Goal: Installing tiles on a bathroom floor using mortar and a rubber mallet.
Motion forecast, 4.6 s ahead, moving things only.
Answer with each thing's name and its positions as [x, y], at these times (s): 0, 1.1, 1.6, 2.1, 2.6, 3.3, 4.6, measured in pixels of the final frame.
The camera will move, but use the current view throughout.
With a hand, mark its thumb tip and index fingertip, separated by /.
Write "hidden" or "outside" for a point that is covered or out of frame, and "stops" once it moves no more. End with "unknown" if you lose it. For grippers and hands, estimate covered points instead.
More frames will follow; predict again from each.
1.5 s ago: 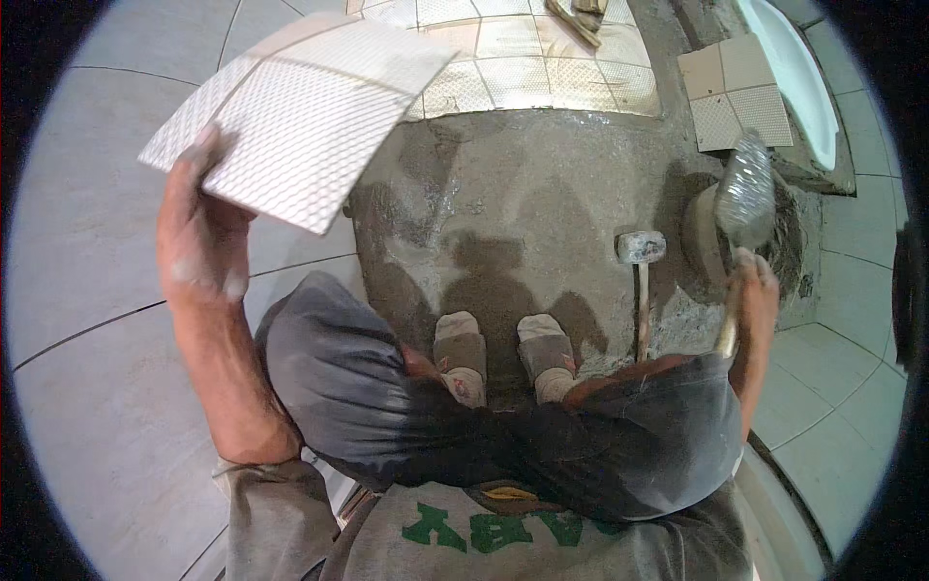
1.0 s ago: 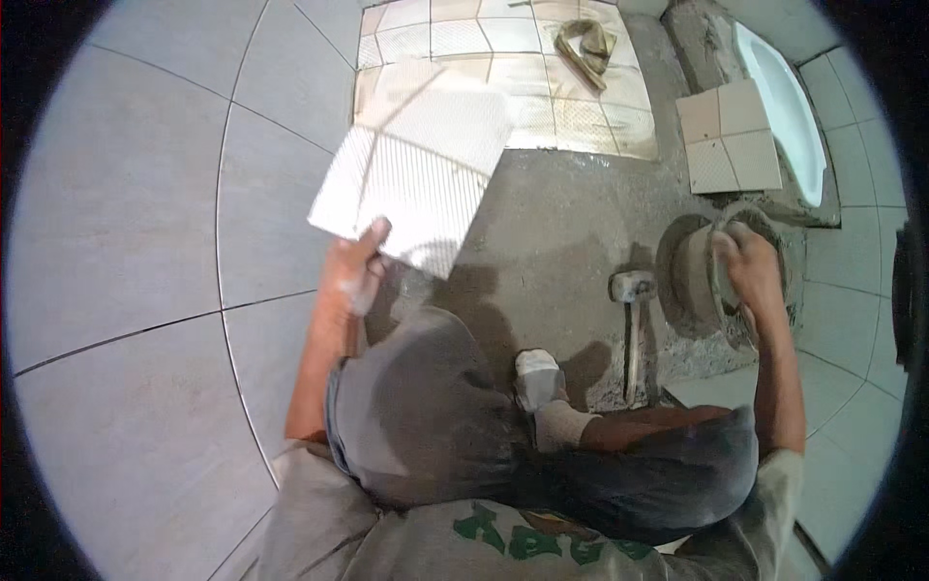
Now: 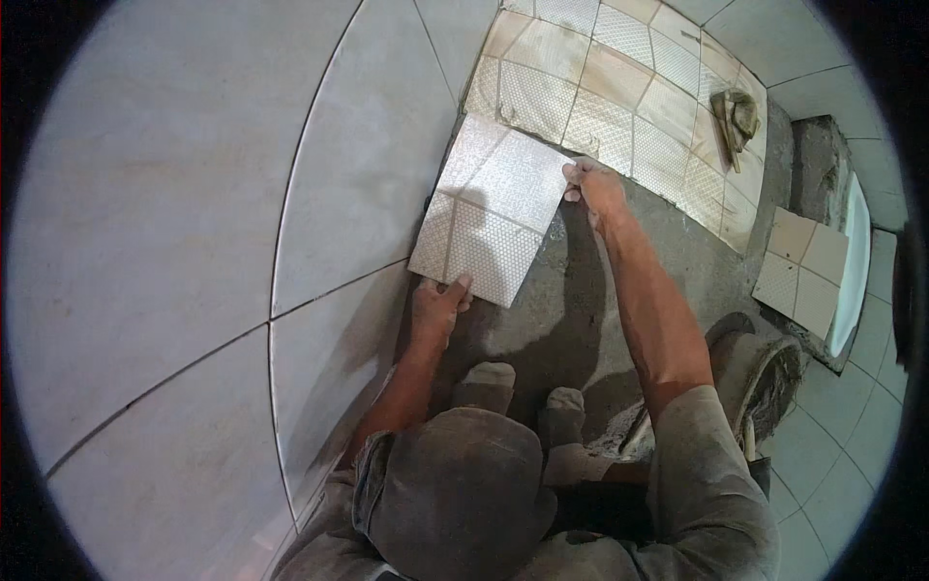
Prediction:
rubber mallet: [634, 431] [634, 431] [634, 431] [634, 431] [634, 431] [634, 431] [670, 374]
left hand: [469, 275]/[461, 276] [469, 262]/[463, 277] [468, 261]/[460, 278] [467, 261]/[460, 280] [467, 263]/[461, 279] [481, 243]/[466, 239] [496, 200]/[475, 169]
right hand: [563, 167]/[562, 170] [557, 156]/[562, 160] [561, 154]/[562, 158] [559, 152]/[562, 159] [560, 156]/[563, 155] [565, 153]/[573, 155] [658, 374]/[664, 379]

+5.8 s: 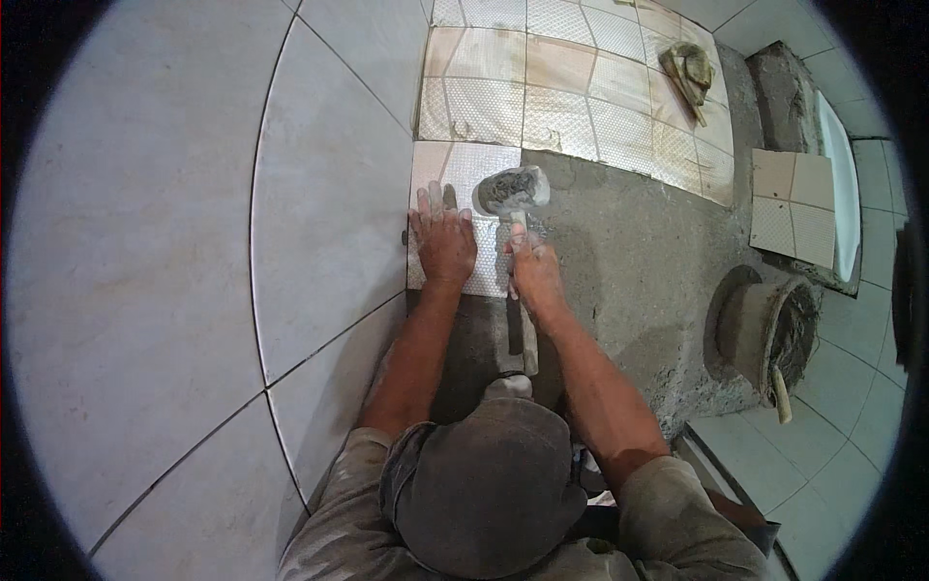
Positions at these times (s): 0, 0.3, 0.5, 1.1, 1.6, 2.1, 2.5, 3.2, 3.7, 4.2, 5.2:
rubber mallet: [517, 222] [508, 221] [499, 215] [483, 202] [478, 198] [477, 188] stops
left hand: [465, 215]/[446, 189] [460, 215]/[443, 190] [462, 216]/[445, 190] [461, 218]/[445, 196] [461, 216]/[444, 200] [460, 216]/[446, 193] [462, 218]/[447, 198] [458, 222]/[447, 208] [457, 219]/[444, 197] [463, 217]/[448, 201] [458, 220]/[446, 213]
right hand: [515, 231]/[513, 250] [507, 230]/[512, 246] [497, 227]/[510, 235] [487, 220]/[507, 222] [481, 217]/[500, 221] [481, 210]/[500, 211] [478, 210]/[499, 210] [479, 213]/[499, 210] [481, 212]/[501, 212] [477, 206]/[498, 209] [479, 214]/[500, 221]

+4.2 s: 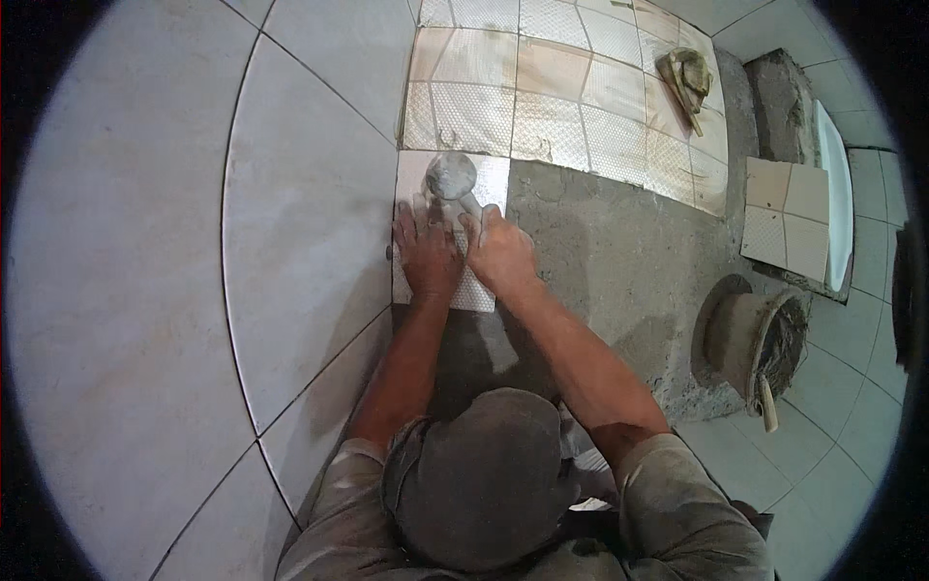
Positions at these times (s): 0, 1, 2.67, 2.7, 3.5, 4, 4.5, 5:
rubber mallet: [466, 202] [463, 208] [475, 228] [475, 227] [461, 217] [460, 220] stops
left hand: [450, 229]/[435, 212] [445, 232]/[432, 224] [462, 250]/[436, 221] [461, 250]/[436, 221] [458, 248]/[429, 224] [456, 250]/[431, 233] [455, 243]/[425, 222] [453, 246]/[423, 230]
right hand: [465, 221]/[486, 222] [466, 229]/[488, 234] [481, 245]/[494, 248] [479, 244]/[492, 248] [462, 244]/[481, 242] [464, 250]/[481, 245] [462, 241]/[481, 247] [457, 249]/[478, 251]

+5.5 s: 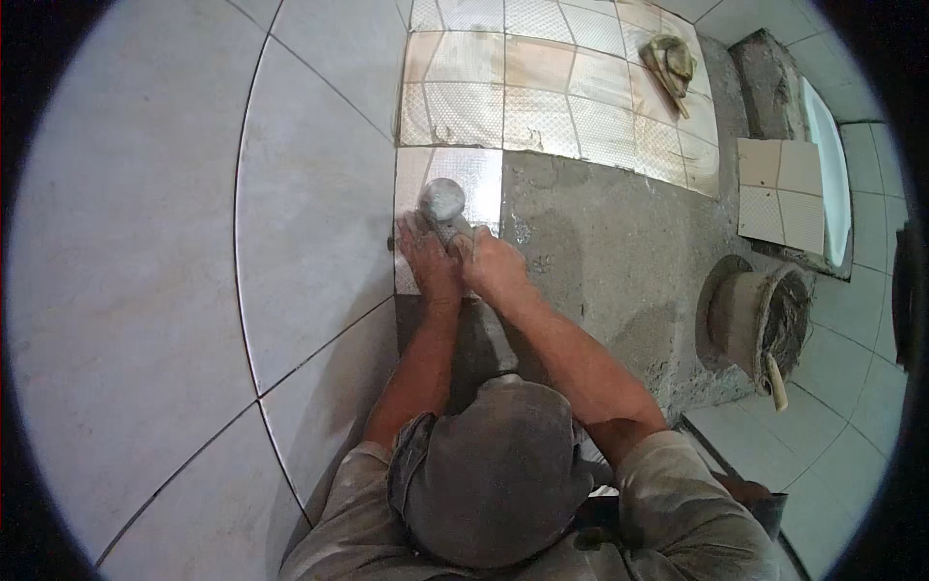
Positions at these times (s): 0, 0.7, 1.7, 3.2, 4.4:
rubber mallet: [454, 219] [495, 278] [475, 261] [431, 230] [438, 232]
left hand: [460, 239]/[433, 231] [433, 245]/[419, 214] [424, 245]/[416, 222] [444, 269]/[430, 243] [442, 271]/[426, 248]
right hand: [459, 242]/[480, 241] [500, 299]/[508, 296] [483, 283]/[494, 285] [441, 252]/[459, 249] [446, 248]/[465, 244]

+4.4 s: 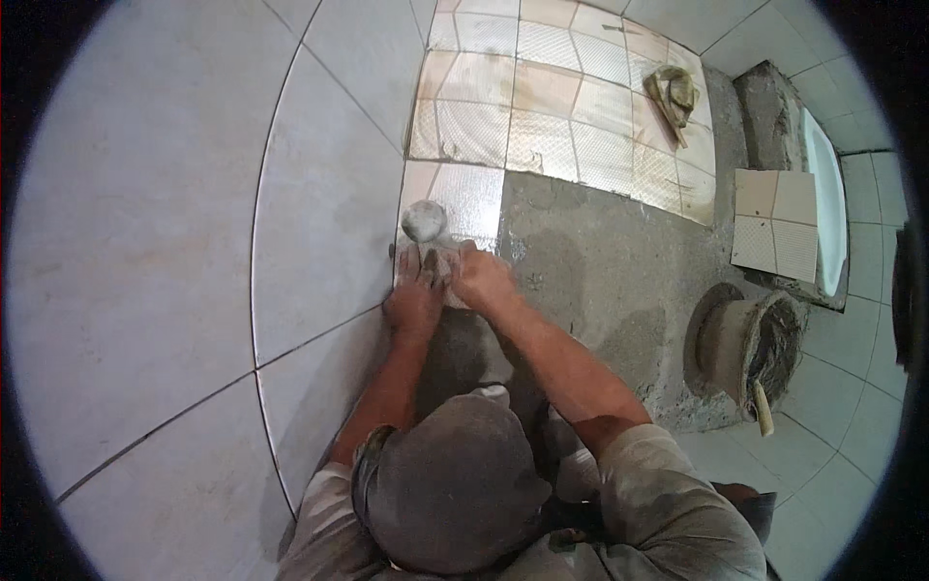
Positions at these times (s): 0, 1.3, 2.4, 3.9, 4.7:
rubber mallet: [441, 240] [496, 253] [436, 218] [650, 341] [648, 342]
left hand: [442, 279]/[429, 255] [460, 275]/[440, 248] [481, 285]/[459, 241] [452, 178]/[421, 167] [484, 177]/[447, 159]
right hand: [447, 256]/[466, 254] [501, 275]/[508, 280] [447, 244]/[466, 242] [652, 355]/[660, 362] [648, 360]/[658, 366]

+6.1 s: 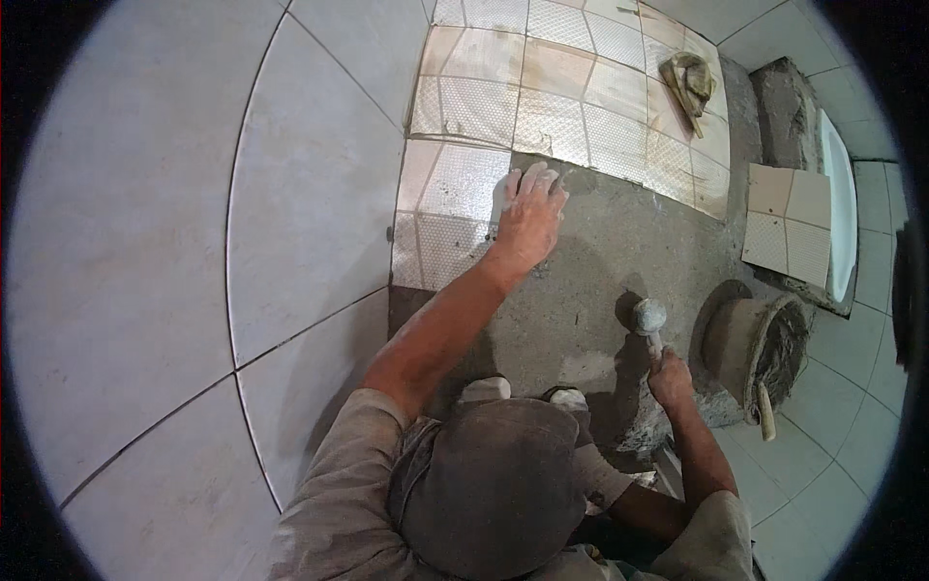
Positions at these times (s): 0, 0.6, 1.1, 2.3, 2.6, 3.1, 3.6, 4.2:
rubber mallet: [653, 334] [654, 325] [648, 328] [644, 326] [643, 278] [490, 207] [469, 205] [445, 187]
left hand: [562, 215]/[560, 193] [457, 215]/[448, 216] [597, 287]/[594, 263] [555, 290]/[543, 299] [471, 253]/[462, 240] [470, 237]/[439, 207] [475, 245]/[436, 206] [473, 247]/[438, 209]
right hand: [653, 355]/[662, 360] [649, 336]/[661, 343] [642, 339]/[656, 345] [641, 338]/[655, 343] [622, 301]/[627, 313] [503, 242]/[510, 253] [482, 234]/[498, 235] [468, 228]/[477, 221]

